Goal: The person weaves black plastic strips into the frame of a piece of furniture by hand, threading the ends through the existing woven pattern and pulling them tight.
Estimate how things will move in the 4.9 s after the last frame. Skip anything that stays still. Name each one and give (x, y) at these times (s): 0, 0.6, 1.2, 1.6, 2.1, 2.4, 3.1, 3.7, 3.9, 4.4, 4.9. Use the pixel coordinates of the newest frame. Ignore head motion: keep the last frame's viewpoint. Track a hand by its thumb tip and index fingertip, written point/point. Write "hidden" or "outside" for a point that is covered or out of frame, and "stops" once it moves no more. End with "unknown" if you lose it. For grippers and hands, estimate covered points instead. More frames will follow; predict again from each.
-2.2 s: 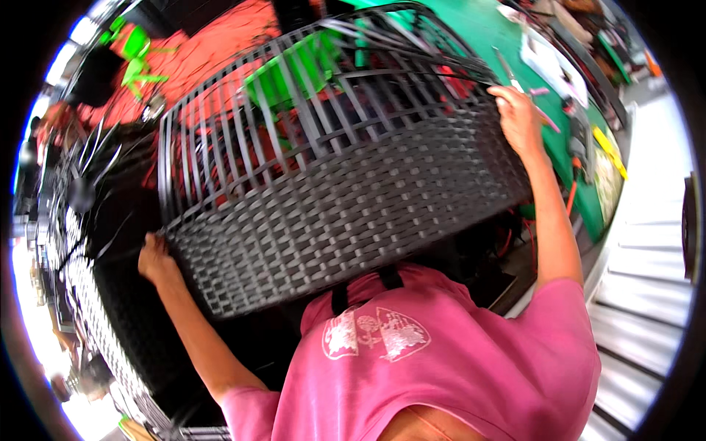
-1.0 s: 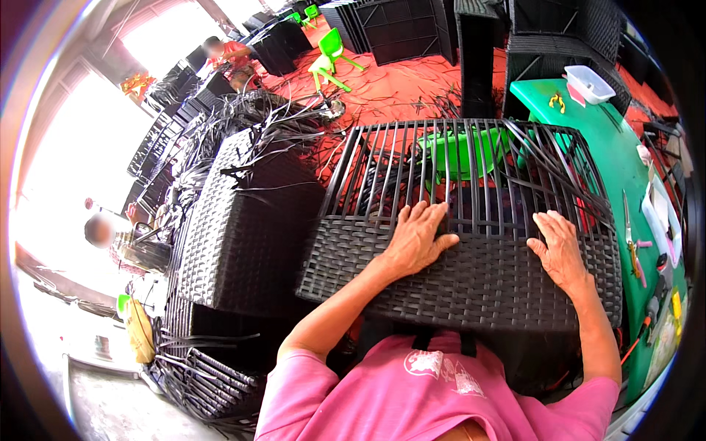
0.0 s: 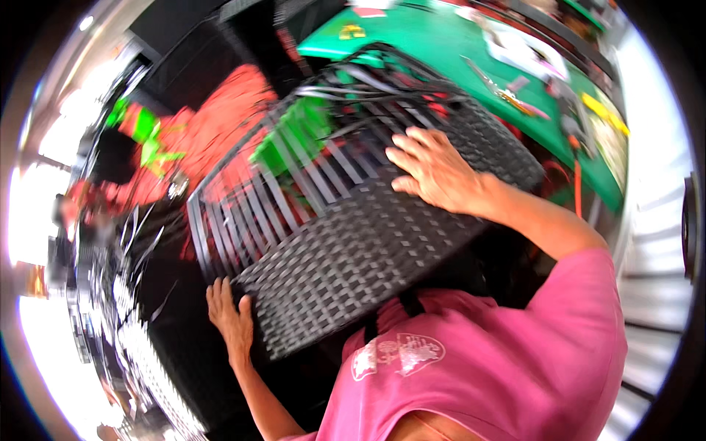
black wicker furniture frame: (347, 198) (380, 181) stops
black plastic strip: hidden (438, 102) (418, 89) (430, 102) (230, 227) (185, 272) (533, 74) (476, 174) (476, 177) (464, 103) (451, 91)
left hand: (244, 296)/(223, 282) (424, 121)/(436, 110) (457, 106)/(461, 102) (364, 130)/(371, 121) (213, 247)/(215, 235) (170, 290)/(167, 277) (459, 205)/(454, 219) (454, 183)/(450, 194) (470, 179)/(466, 189) (450, 121)/(447, 118) (436, 105)/(436, 104)
right hand: (399, 185)/(395, 152) (453, 203)/(450, 183) (467, 196)/(465, 185) (501, 116)/(500, 111) (255, 227)/(262, 213) (204, 264)/(208, 254) (582, 109)/(577, 106) (501, 168)/(502, 169) (489, 175)/(488, 176) (487, 104)/(497, 109) (474, 93)/(469, 89)

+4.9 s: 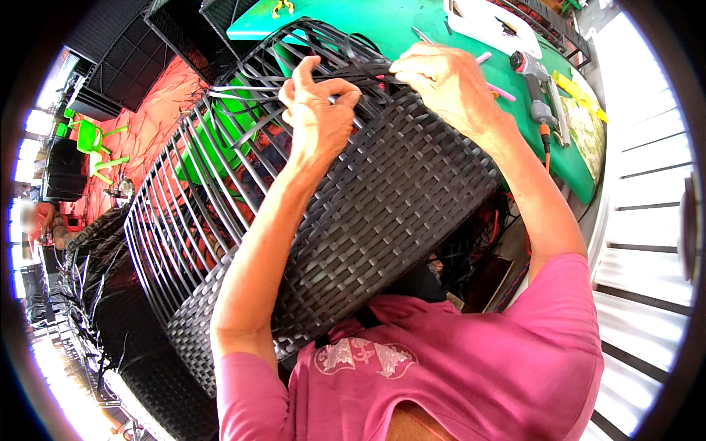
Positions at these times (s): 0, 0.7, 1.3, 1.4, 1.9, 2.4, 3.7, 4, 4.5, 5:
black plastic strip: (375, 77) (357, 119) (325, 141) (328, 140) (327, 132) (296, 159) (275, 179) (264, 178) (252, 204) (214, 220)
left hand: (356, 96)/(356, 94) (354, 128)/(352, 120) (319, 155)/(319, 142) (322, 151)/(321, 139) (327, 145)/(325, 137) (285, 178)/(287, 168) (275, 192)/(272, 180) (260, 187)/(258, 184) (244, 216)/(245, 204) (209, 220)/(212, 214)
right hand: (405, 77)/(398, 72) (371, 112)/(368, 114) (343, 133)/(340, 133) (338, 136)/(334, 136) (334, 133)/(329, 128) (316, 144)/(315, 145) (287, 169)/(291, 168) (272, 175)/(272, 176) (263, 196)/(266, 194) (221, 226)/(219, 222)

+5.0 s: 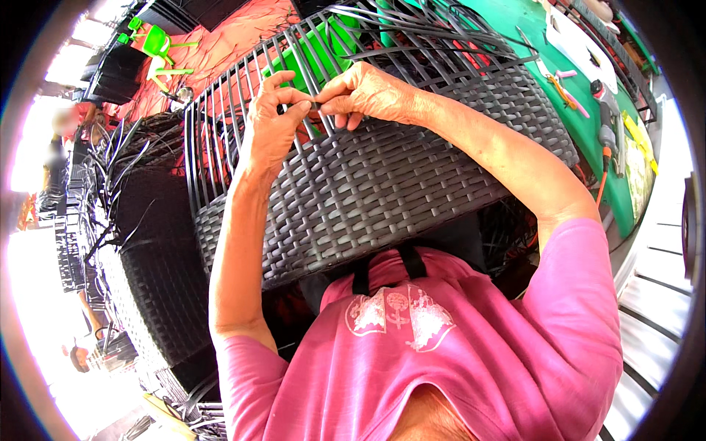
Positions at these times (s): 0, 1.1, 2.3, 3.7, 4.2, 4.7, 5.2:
black plastic strip: (314, 105) (291, 142) (246, 170) (191, 184) (208, 189) (182, 199) (203, 189)
left hand: (308, 104)/(313, 101) (293, 149)/(293, 141) (235, 179)/(239, 173) (180, 184)/(183, 183) (205, 190)/(211, 188) (176, 196)/(181, 193) (201, 188)/(203, 185)
right hand: (323, 110)/(317, 110) (297, 145)/(300, 145) (253, 161)/(257, 160) (198, 184)/(199, 184) (211, 189)/(212, 190) (185, 200)/(190, 200) (199, 191)/(205, 188)

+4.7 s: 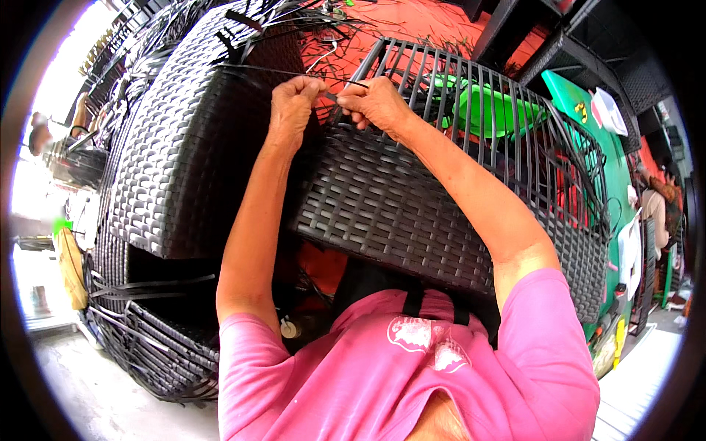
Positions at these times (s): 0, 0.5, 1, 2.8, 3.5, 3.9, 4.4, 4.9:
black plastic strip: (330, 96) (344, 107) (338, 107) (495, 173) (500, 176) (501, 179) (505, 180) (469, 169)
left hand: (322, 87)/(328, 89) (334, 104)/(338, 103) (338, 103)/(342, 108) (284, 131)/(291, 141) (275, 126)/(283, 137) (280, 136)/(291, 149) (282, 135)/(294, 151) (266, 150)/(281, 167)
right hand: (339, 101)/(339, 106) (343, 106)/(349, 109) (334, 103)/(340, 105) (564, 212)/(567, 203) (594, 212)/(593, 207) (579, 221)/(580, 215) (602, 213)/(600, 204) (582, 230)/(592, 214)

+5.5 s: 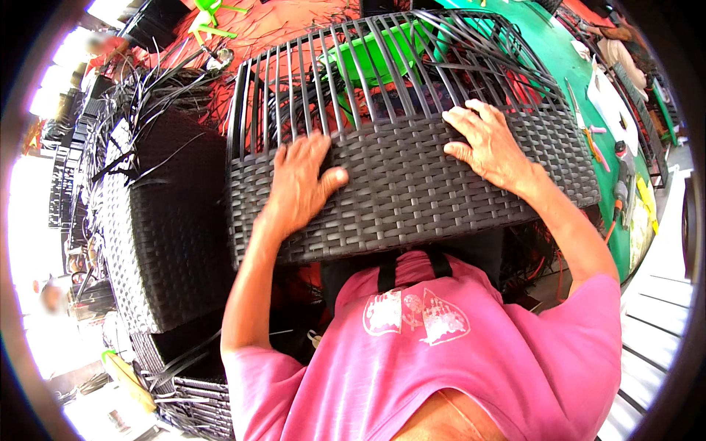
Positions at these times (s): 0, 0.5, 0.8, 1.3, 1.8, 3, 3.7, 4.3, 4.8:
black wicker furniture frame: (397, 132) (398, 124) (408, 120) (412, 144) (438, 141) stops
black plastic strip: hidden hidden hidden hidden (456, 84) (385, 53) (234, 74) (506, 86) (475, 73)
left hand: (344, 178)/(326, 139) (234, 138)/(232, 150) (238, 138)/(234, 145) (237, 152)/(229, 152) (388, 94)/(383, 75) (421, 89)/(414, 108) (181, 82)/(187, 91) outside (540, 104)/(523, 97)
right hand: (449, 149)/(451, 114) (551, 104)/(569, 104) (574, 109)/(581, 128) (571, 148)/(581, 144) (543, 123)/(540, 120) (610, 135)/(605, 139) (567, 133)/(566, 128) (555, 119)/(560, 122) (564, 112)/(557, 106)

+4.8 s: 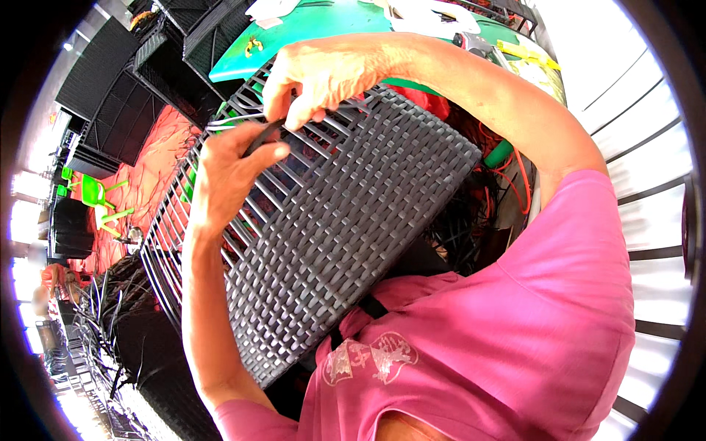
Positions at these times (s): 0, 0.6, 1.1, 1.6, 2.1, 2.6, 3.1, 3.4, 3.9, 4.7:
black wicker furniture frame: (298, 198) (298, 198) (298, 198) (293, 218) (274, 243) (291, 212) (295, 200) stops
black plastic strip: (265, 135) (309, 153) (280, 152) (287, 122) (287, 122) (302, 156) (333, 175) (320, 213) (343, 158) (384, 199)
left hand: (278, 141)/(271, 145) (255, 197)/(256, 208) (205, 176)/(202, 173) (317, 241)/(279, 211) (324, 243)/(285, 217) (303, 234)/(280, 206) (325, 183)/(324, 178) (303, 222)/(301, 222) (303, 201)/(308, 216) (363, 205)/(361, 210)
right hand: (293, 126)/(293, 123) (372, 82)/(377, 86) (319, 106)/(317, 95) (364, 150)/(356, 128) (342, 118)/(338, 107) (349, 122)/(355, 118) (360, 185)/(344, 164) (348, 192)/(323, 176) (374, 165)/(370, 154) (393, 191)/(385, 176)

